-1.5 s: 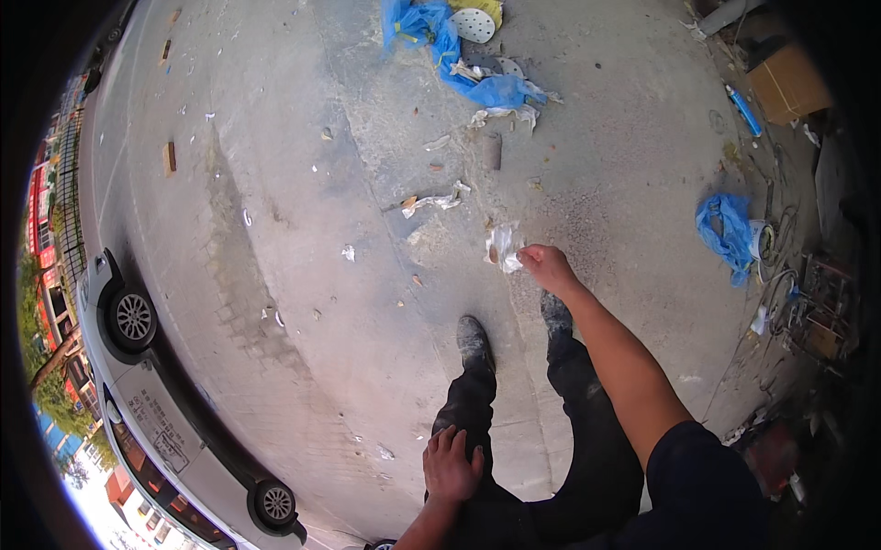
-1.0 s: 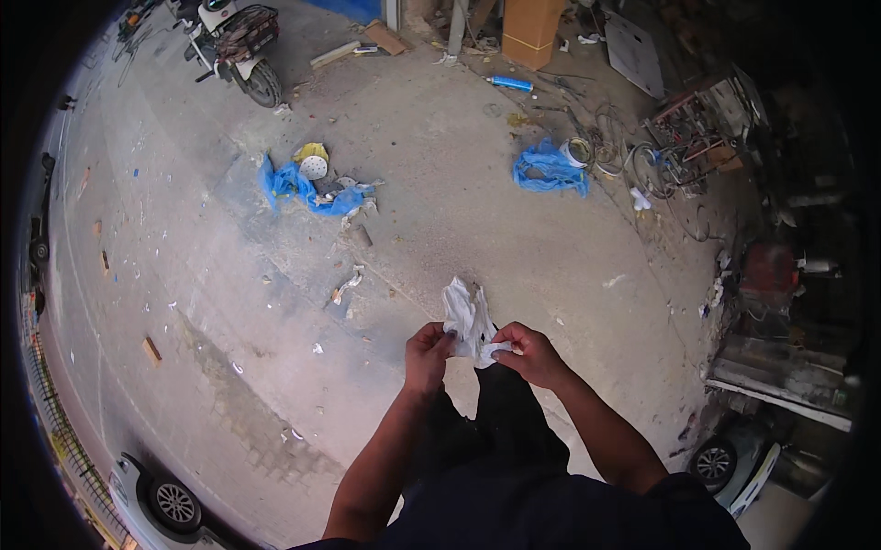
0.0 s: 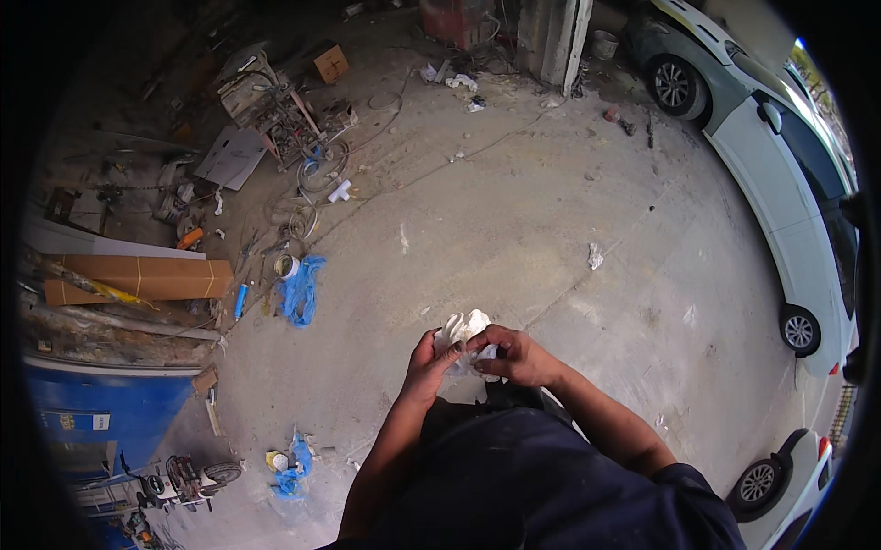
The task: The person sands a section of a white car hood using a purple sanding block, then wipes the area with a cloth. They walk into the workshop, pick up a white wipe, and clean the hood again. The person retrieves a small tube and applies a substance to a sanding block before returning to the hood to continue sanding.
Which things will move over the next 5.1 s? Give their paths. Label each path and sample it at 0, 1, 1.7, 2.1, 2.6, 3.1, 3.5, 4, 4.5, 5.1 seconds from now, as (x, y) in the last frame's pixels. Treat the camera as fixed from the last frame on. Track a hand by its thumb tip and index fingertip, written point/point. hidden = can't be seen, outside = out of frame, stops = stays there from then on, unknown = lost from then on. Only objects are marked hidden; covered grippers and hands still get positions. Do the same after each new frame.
crumpled white wipe: (465, 337) (562, 139) (586, 54) (616, 49) (634, 28) (637, 18) (662, 28) (690, 45) (702, 44) (699, 39)
left hand: (455, 343)/(453, 330) (547, 128)/(550, 123) (584, 55)/(581, 50) (614, 47)/(610, 45) (633, 23)/(632, 21) (634, 8)/(633, 7) (653, 25)/(659, 25) (641, 20)/(641, 19) (599, 27)/(592, 29) (619, 18)/(616, 19)
right hand: (477, 368)/(467, 344) (578, 158)/(567, 165) (598, 63)/(592, 69) (625, 62)/(622, 62) (649, 42)/(646, 44) (647, 32)/(643, 35) (667, 31)/(660, 28) (692, 44)/(692, 45) (691, 41)/(703, 41) (690, 39)/(696, 35)

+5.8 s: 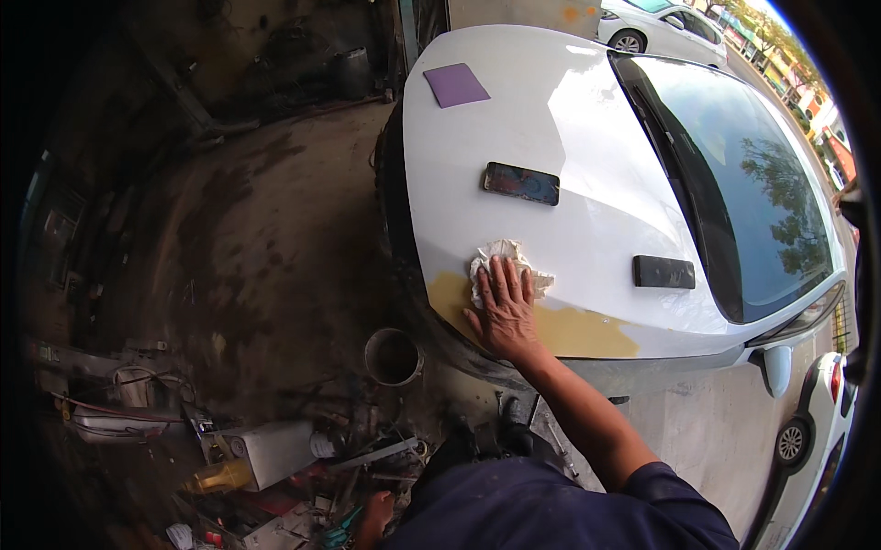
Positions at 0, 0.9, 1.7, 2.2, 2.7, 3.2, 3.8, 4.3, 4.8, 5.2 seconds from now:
crumpled white wipe: (507, 271) (484, 316) (527, 326) (442, 279) (572, 322) (582, 314) (668, 332) (536, 271) (481, 247) (597, 337)
left hand: (394, 494)/(389, 492) (405, 479)/(402, 475) (405, 488)/(402, 485) (402, 479)/(396, 471) (553, 381)/(567, 346) (589, 369)/(591, 327) (659, 370)/(672, 345) (524, 315)/(532, 279) (479, 292)/(474, 251) (583, 390)/(604, 354)
right hand: (469, 313)/(483, 269) (480, 364)/(460, 342) (511, 366)/(502, 340) (443, 328)/(425, 310) (553, 362)/(545, 340) (559, 361)/(562, 327) (632, 351)/(656, 327) (497, 311)/(511, 271) (454, 295)/(455, 256) (561, 373)/(582, 341)

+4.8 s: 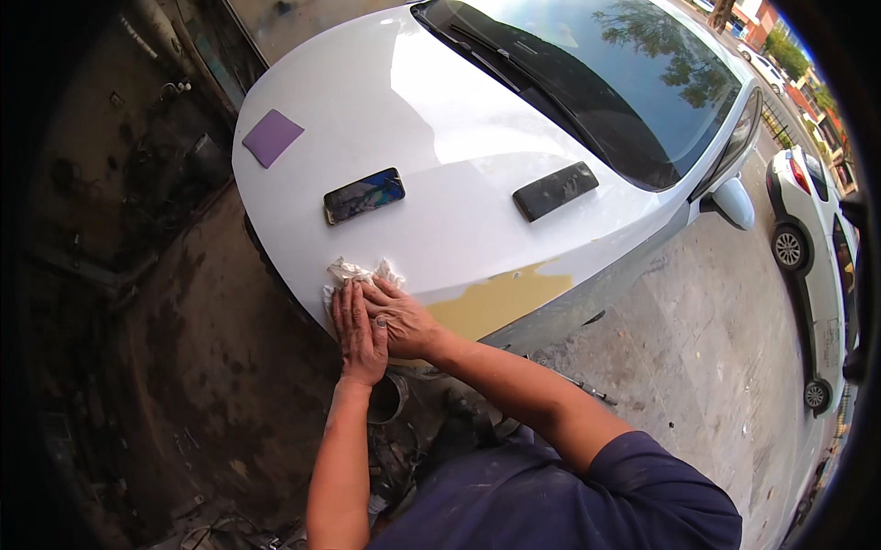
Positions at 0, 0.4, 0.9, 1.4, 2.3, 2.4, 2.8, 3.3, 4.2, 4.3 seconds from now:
crumpled white wipe: (361, 278) (525, 288) (423, 324) (398, 332) (569, 262) (541, 268) (419, 307) (348, 312) (506, 314) (502, 323)
left hand: (382, 320)/(357, 285) (541, 344)/(541, 300) (448, 374)/(425, 334) (421, 374)/(387, 340) (582, 309)/(578, 265) (556, 316)/(552, 272) (446, 348)/(414, 312) (365, 349)/(335, 327) (518, 393)/(477, 380) (516, 397)/(472, 387)
right hand: (364, 335)/(344, 300) (510, 340)/(512, 301) (427, 383)/(409, 349) (405, 386)/(379, 359) (542, 309)/(548, 271) (520, 319)/(524, 278) (428, 361)/(405, 327) (359, 367)/(334, 342) (527, 316)/(513, 324) (522, 319)/(509, 329)

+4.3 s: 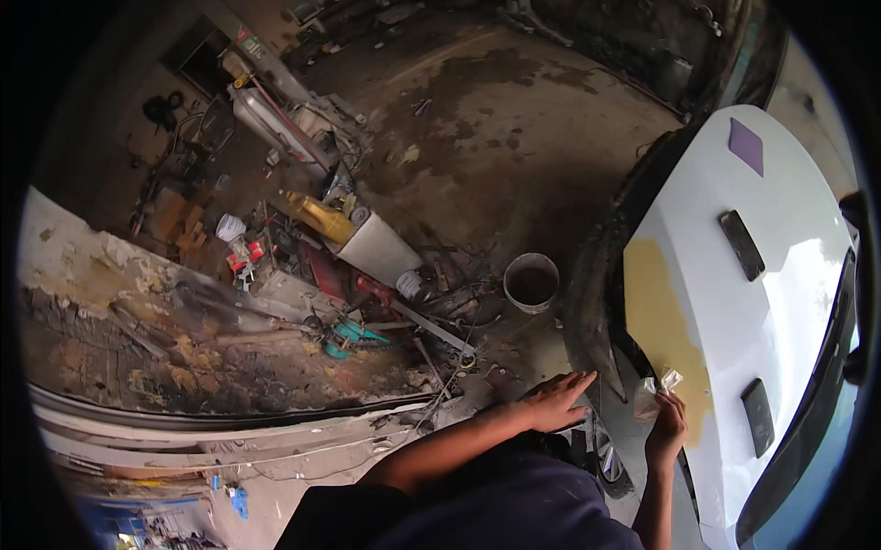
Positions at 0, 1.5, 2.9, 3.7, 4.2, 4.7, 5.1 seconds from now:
crumpled white wipe: (658, 390) (435, 456) hidden (392, 223) (398, 201) (399, 161) (392, 159)
wide yellow-stained putty scraper: hidden hidden (373, 232) (367, 230) (363, 201) (353, 161) (350, 157)
left hand: (586, 414)/(595, 371) (417, 433)/(410, 439) (388, 224)/(383, 234) (378, 218)/(378, 230) (366, 203)/(370, 209) (361, 162)/(365, 168) (356, 150)/(358, 156)
right hand: (661, 408)/(653, 398) (570, 374)/(573, 375) (484, 110)/(488, 115) (453, 95)/(453, 97) (415, 132)/(416, 134) (370, 154)/(350, 157) (361, 150)/(357, 160)

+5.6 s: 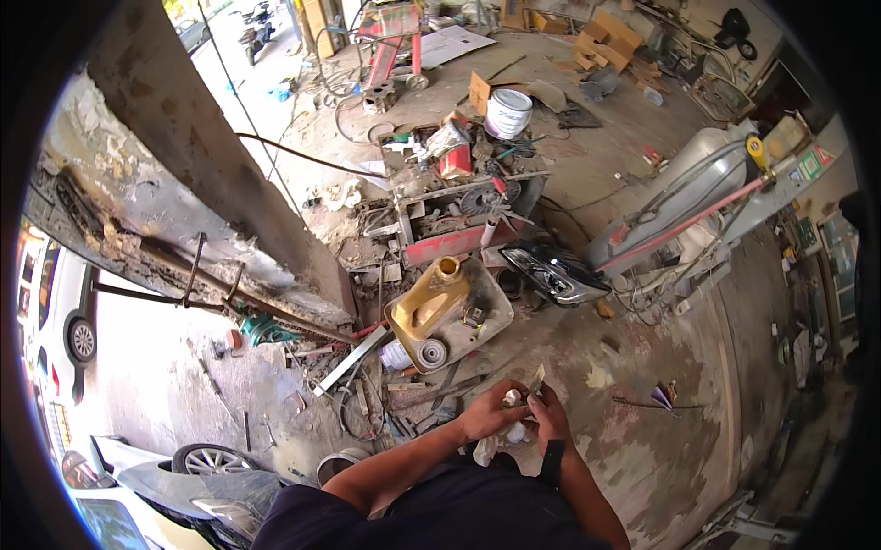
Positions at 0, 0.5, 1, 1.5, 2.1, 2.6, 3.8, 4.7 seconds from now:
crumpled white wipe: (493, 439) (471, 400) (453, 346) (453, 346) hidden hidden hidden hidden
wide yellow-stained putty scraper: (537, 382) (542, 408) (566, 425) (617, 422) (674, 503) (721, 494) (746, 540) (787, 479)
narrow yellow-stained putty scraper: hidden hidden hidden (611, 444) (672, 518) (715, 506) (730, 542) (776, 481)
left hand: (528, 411)/(526, 395) (497, 369)/(486, 345) (537, 453)/(568, 421) (597, 427)/(608, 421) (679, 502)/(676, 501) (714, 505)/(713, 505) (754, 537)/(739, 543) (792, 473)/(781, 480)
right hand: (531, 397)/(535, 381) (555, 401)/(546, 393) (567, 421)/(562, 412) (618, 446)/(614, 430) (677, 515)/(669, 511) (716, 507)/(710, 504) (737, 539)/(732, 536) (778, 480)/(775, 478)

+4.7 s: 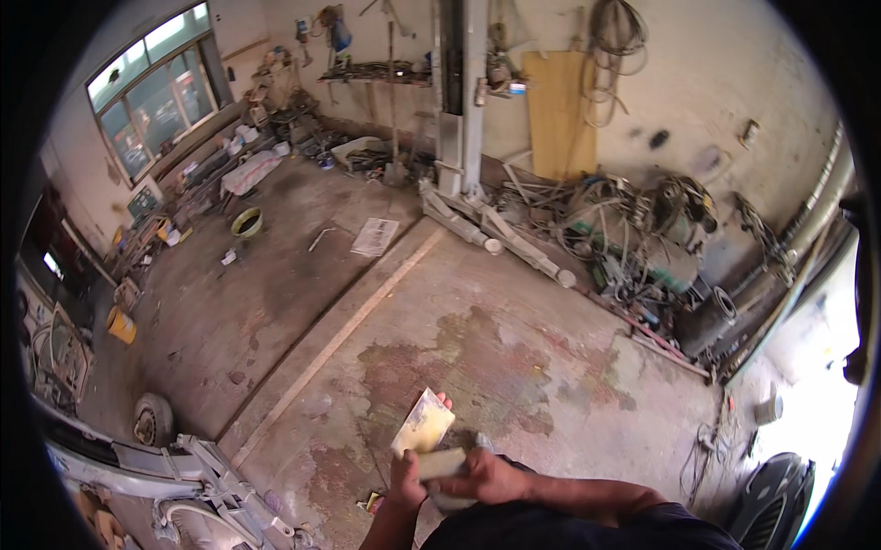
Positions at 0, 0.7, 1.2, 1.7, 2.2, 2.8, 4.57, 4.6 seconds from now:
wide yellow-stained putty scraper: (423, 425) (291, 283) (230, 239) (196, 235) (175, 252) (118, 272) (69, 323) (68, 323)
narrow yellow-stained putty scraper: (442, 465) (320, 326) (250, 267) (218, 247) (183, 244) (137, 252) (68, 317) (67, 317)
left hand: (406, 455)/(425, 405) (276, 288)/(290, 276) (220, 240)/(234, 236) (189, 235)/(201, 236) (172, 256)/(177, 257) (116, 273)/(121, 271) (67, 321)/(72, 321) (67, 321)/(71, 321)
right hand: (441, 479)/(435, 471) (309, 325)/(316, 332) (245, 265)/(254, 271) (212, 248)/(216, 254) (179, 245)/(181, 250) (134, 254)/(135, 259) (67, 316)/(69, 318) (66, 316)/(68, 318)

